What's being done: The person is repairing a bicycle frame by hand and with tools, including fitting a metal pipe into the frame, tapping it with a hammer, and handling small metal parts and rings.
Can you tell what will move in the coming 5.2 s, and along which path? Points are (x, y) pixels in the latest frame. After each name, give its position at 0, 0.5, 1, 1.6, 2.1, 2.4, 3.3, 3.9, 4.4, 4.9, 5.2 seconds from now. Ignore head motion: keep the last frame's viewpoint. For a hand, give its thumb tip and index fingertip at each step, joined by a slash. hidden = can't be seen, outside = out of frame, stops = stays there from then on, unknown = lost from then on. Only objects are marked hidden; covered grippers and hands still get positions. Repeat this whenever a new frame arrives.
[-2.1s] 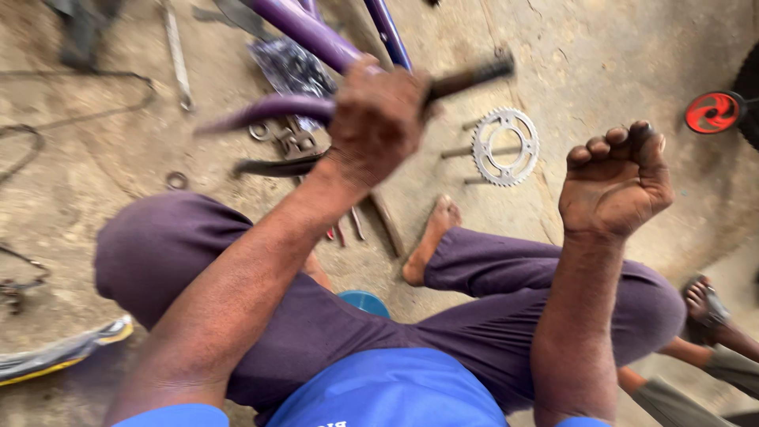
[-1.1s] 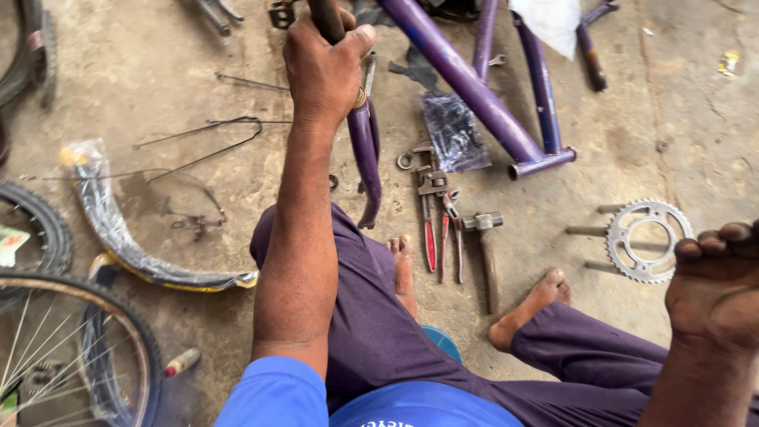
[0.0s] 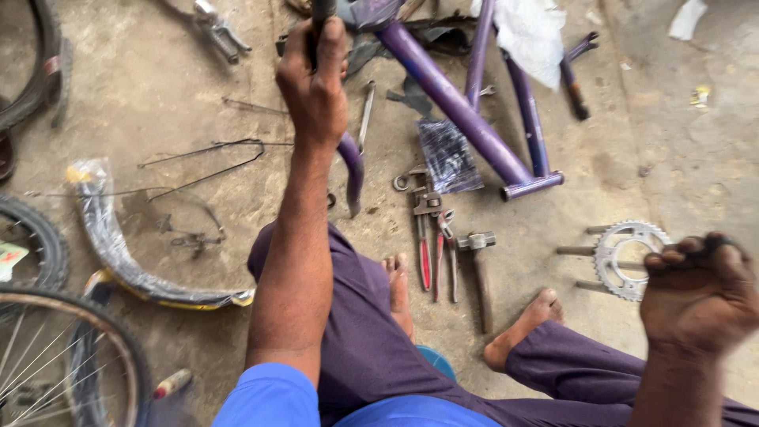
purple bicycle fork: (334, 125) (388, 168) (350, 132) (314, 106) (256, 119) (249, 109) (323, 117) (311, 111) (322, 117) (330, 126) (334, 129)
left hand: (327, 35)/(338, 39) (432, 133)/(424, 136) (369, 64)/(354, 67) (301, 40)/(282, 41) (222, 32)/(223, 48) (223, 34)/(215, 41) (299, 41)/(293, 34) (286, 38)/(282, 40) (320, 36)/(320, 40) (346, 58)/(345, 51) (353, 63)/(354, 54)
right hand: (728, 258)/(711, 258) (687, 252)/(678, 239) (709, 252)/(697, 243) (724, 256)/(710, 250) (704, 250)/(691, 248) (709, 248)/(693, 246) (710, 254)/(696, 252) (709, 253)/(695, 252) (702, 252)/(689, 248) (702, 251)/(687, 248) (695, 251)/(684, 250)

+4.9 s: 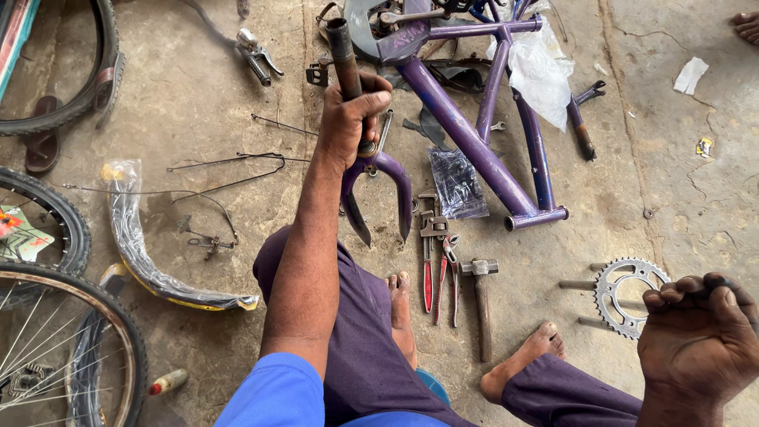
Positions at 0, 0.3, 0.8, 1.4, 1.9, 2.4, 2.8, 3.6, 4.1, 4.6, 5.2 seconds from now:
purple bicycle fork: (366, 152) (370, 155) (371, 159) (376, 161) (379, 163) (381, 163) (388, 168) (399, 174) (386, 163) (396, 166) (417, 163)
left hand: (387, 96)/(386, 90) (393, 100)/(394, 93) (403, 106)/(401, 100) (410, 110)/(408, 105) (412, 113)/(411, 108) (417, 116)/(416, 112) (425, 122)/(423, 117) (434, 133)/(432, 129) (416, 113)/(414, 112) (432, 121)/(424, 126) (451, 156)/(448, 146)
right hand: (724, 300)/(708, 295) (717, 299)/(705, 297) (714, 299)/(700, 295) (706, 300)/(693, 292) (706, 297)/(691, 291) (699, 295)/(689, 281) (687, 289)/(681, 277) (678, 288)/(674, 280) (607, 267)/(607, 261) (444, 247)/(447, 237) (390, 166)/(388, 160)

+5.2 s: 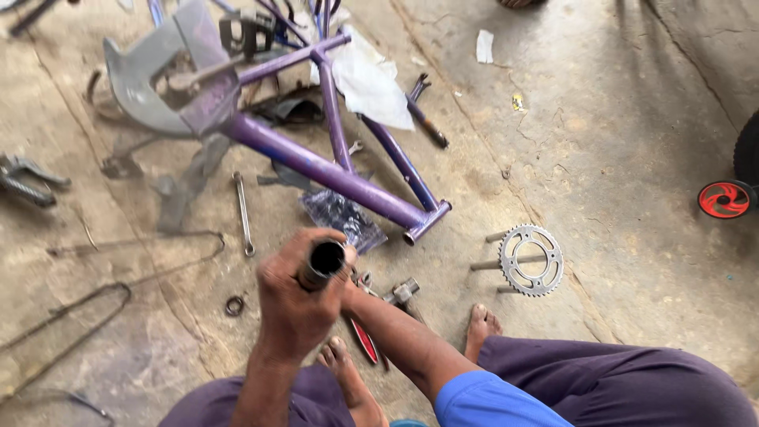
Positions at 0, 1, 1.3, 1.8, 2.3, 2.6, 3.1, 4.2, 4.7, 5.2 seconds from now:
purple bicycle fork: (311, 285) (343, 290) (333, 293) (340, 289) stops
silver threaded headset ring: hidden (582, 299) (478, 289) (451, 303) (449, 306) (449, 300) (450, 301) (448, 301) (448, 303) (453, 299)
left hand: (349, 255)/(339, 243) (409, 295)/(412, 284) (385, 309)/(388, 299) (388, 306)/(390, 300) (392, 308)/(394, 299) stops
right hand: (261, 252)/(255, 247) (613, 309)/(572, 278) (484, 305)/(476, 271) (454, 321)/(450, 290) (450, 318)/(448, 289) (451, 306)/(448, 289) (453, 296)/(445, 287) (446, 317)/(447, 289) (443, 320)/(445, 292) (452, 303)/(450, 297)

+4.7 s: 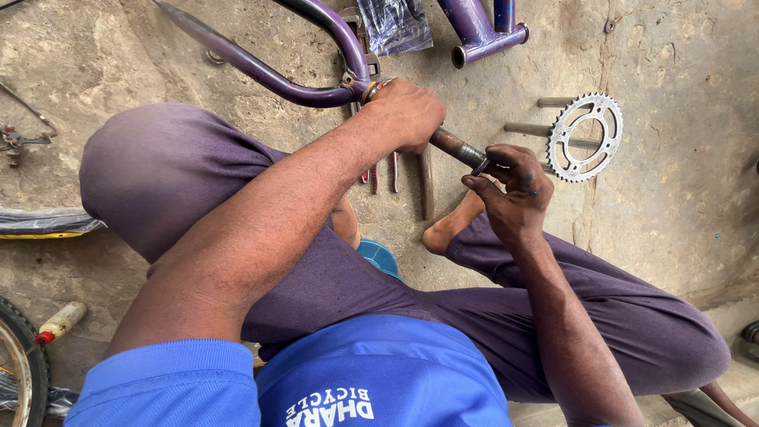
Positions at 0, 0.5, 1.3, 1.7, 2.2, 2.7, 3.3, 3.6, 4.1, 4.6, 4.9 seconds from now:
right hand: (465, 181)/(488, 153) (483, 168)/(480, 160) (482, 165)/(478, 161) (475, 170)/(476, 153) (490, 170)/(501, 167) (468, 182)/(488, 150) (462, 181)/(483, 154) (473, 170)/(487, 145) (470, 174)/(490, 144) (489, 146)/(470, 172) (483, 171)/(484, 145)

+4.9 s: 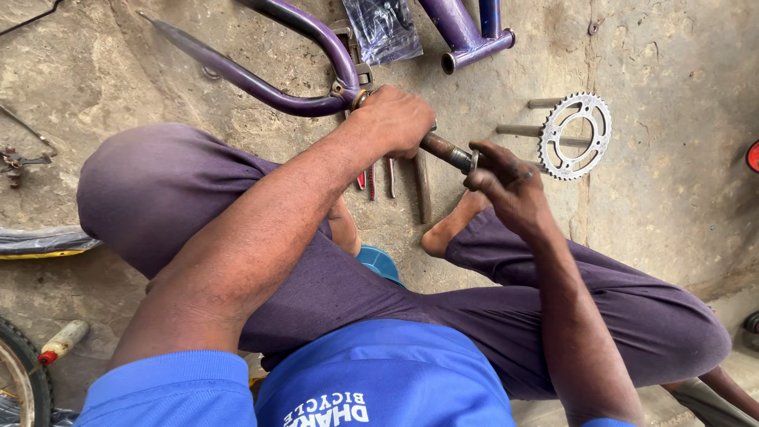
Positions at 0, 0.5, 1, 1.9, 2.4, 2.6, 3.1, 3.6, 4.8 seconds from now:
left hand: (398, 145)/(403, 138) (400, 146)/(404, 139) (401, 141)/(405, 136) (401, 140)/(406, 136) (401, 142)/(406, 136) (403, 141)/(406, 137) (401, 138)/(406, 133) (396, 137)/(402, 134) outside
right hand: (475, 173)/(475, 148) (459, 184)/(475, 151) (463, 179)/(482, 144) (461, 180)/(480, 147) (467, 181)/(482, 140) (463, 180)/(481, 141) (470, 168)/(476, 144) (487, 152)/(457, 174) (324, 152)/(322, 137)

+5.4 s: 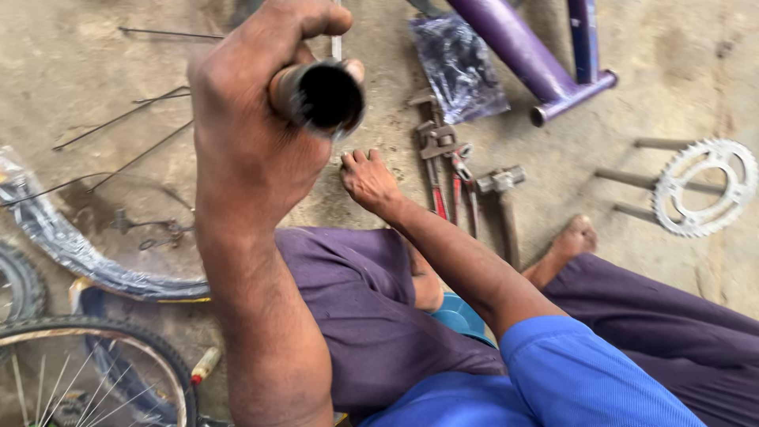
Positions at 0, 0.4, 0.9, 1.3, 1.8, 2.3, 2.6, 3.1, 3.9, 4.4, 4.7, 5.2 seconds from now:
purple bicycle fork: (302, 89) (408, 84) (472, 141) (477, 134) (492, 152) (495, 156) (490, 163) (490, 162) (485, 163) stops
dark metal headset ring: (347, 160) hidden hidden hidden outside (668, 220) (649, 220) (643, 215) (636, 217) (637, 223) (623, 219) (630, 223)
silver sprocket stand with legs: (704, 187) (704, 187) (707, 178) (601, 190) (569, 174) stops
left hand: (334, 69)/(335, 24) (472, 81)/(468, 52) (551, 166)/(551, 163) (546, 168)/(544, 156) (564, 196)/(567, 177) (564, 194)/(575, 170) (560, 199)/(565, 178) (564, 202)/(554, 185) (550, 201)/(552, 180) (545, 200)/(553, 180) (549, 202)/(552, 185) (550, 200)/(544, 189)
right hand: (349, 178)/(349, 174) (544, 147)/(551, 141) (748, 146)/(749, 143) (636, 141)/(626, 144) outside/(755, 181) (646, 214)/(653, 204) (618, 225)/(630, 193) (623, 218)/(628, 197) (631, 198)/(613, 193) (639, 203)/(619, 185) (629, 187)/(590, 198) (633, 207)/(612, 198)

